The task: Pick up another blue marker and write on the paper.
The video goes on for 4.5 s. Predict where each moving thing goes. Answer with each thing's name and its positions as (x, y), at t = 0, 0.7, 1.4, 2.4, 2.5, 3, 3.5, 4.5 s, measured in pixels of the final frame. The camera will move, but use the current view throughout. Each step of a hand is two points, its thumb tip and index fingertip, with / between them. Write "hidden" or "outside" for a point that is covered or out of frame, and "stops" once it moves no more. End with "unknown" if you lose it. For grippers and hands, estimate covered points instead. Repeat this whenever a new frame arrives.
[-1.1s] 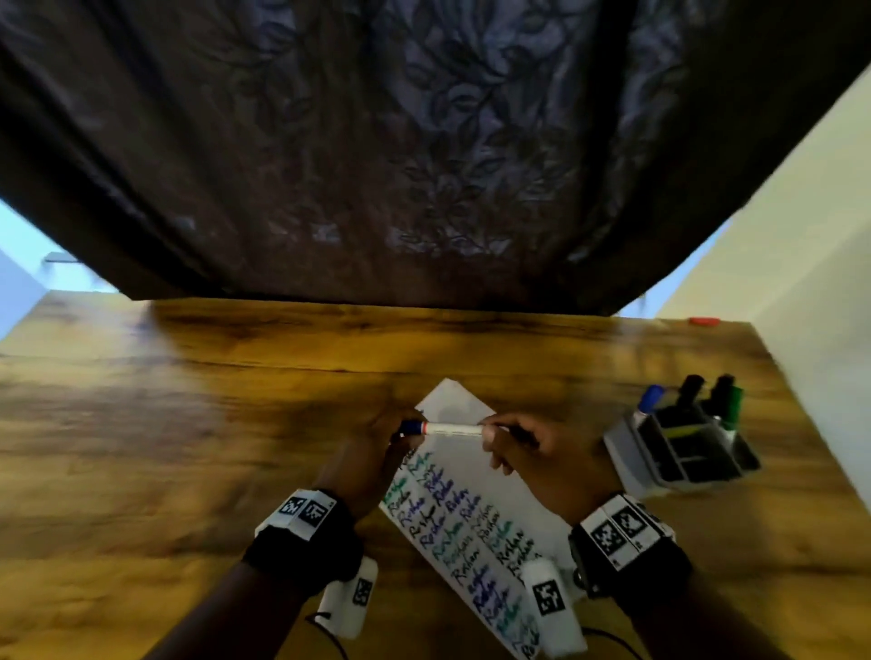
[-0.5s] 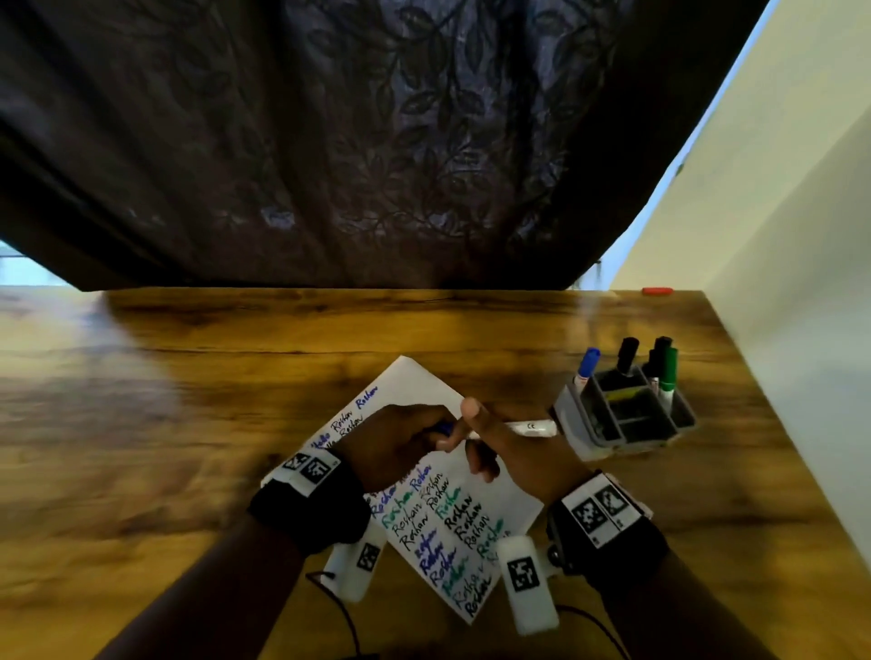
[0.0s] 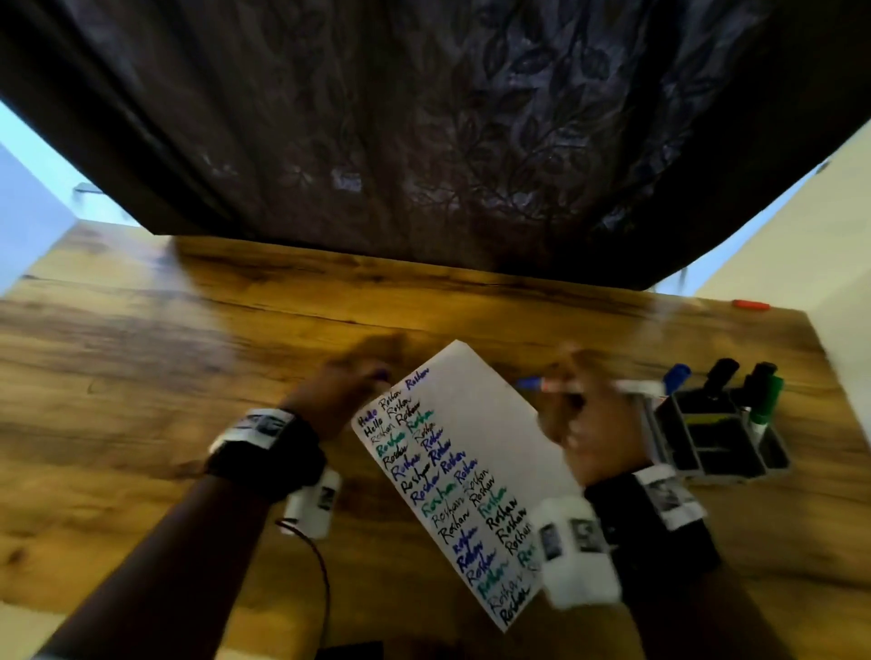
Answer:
blue marker with white barrel: (599, 386) (452, 387) (451, 391) (456, 388) (459, 388) (462, 386) (463, 386) (490, 346)
blue marker cap: (433, 402) (364, 376) (363, 376) (361, 377) stops
left hand: (398, 394)/(396, 397) (394, 411)/(362, 384) (393, 412)/(366, 383) (391, 412)/(367, 381) (392, 412)/(368, 379) (392, 412)/(367, 382) (393, 409)/(367, 380) (380, 375)/(364, 380)
right hand: (568, 345)/(556, 385) (430, 389)/(432, 385) (428, 390)/(434, 388) (433, 386)/(441, 383) (435, 387)/(444, 386) (438, 384)/(447, 382) (441, 383)/(449, 381) (475, 342)/(471, 352)

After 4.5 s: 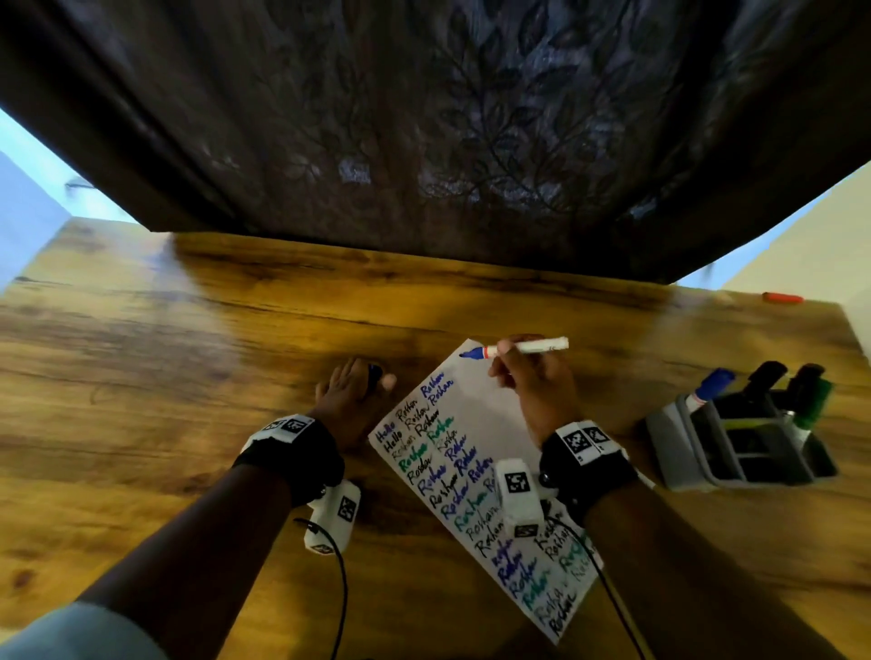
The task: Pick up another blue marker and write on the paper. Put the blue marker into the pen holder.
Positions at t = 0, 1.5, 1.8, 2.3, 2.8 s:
blue marker with white barrel: (517, 348) (641, 406) (651, 423) (774, 462) (728, 425)
blue marker cap: (374, 374) (550, 432) (568, 427) (788, 424) (738, 395)
left hand: (399, 378)/(380, 382) (585, 440)/(578, 452) (602, 439)/(590, 426) (739, 465)/(727, 436) (675, 443)/(667, 436)
right hand: (502, 344)/(497, 354) (612, 400)/(597, 413) (642, 432)/(673, 378) (769, 457)/(767, 468) (724, 418)/(733, 428)

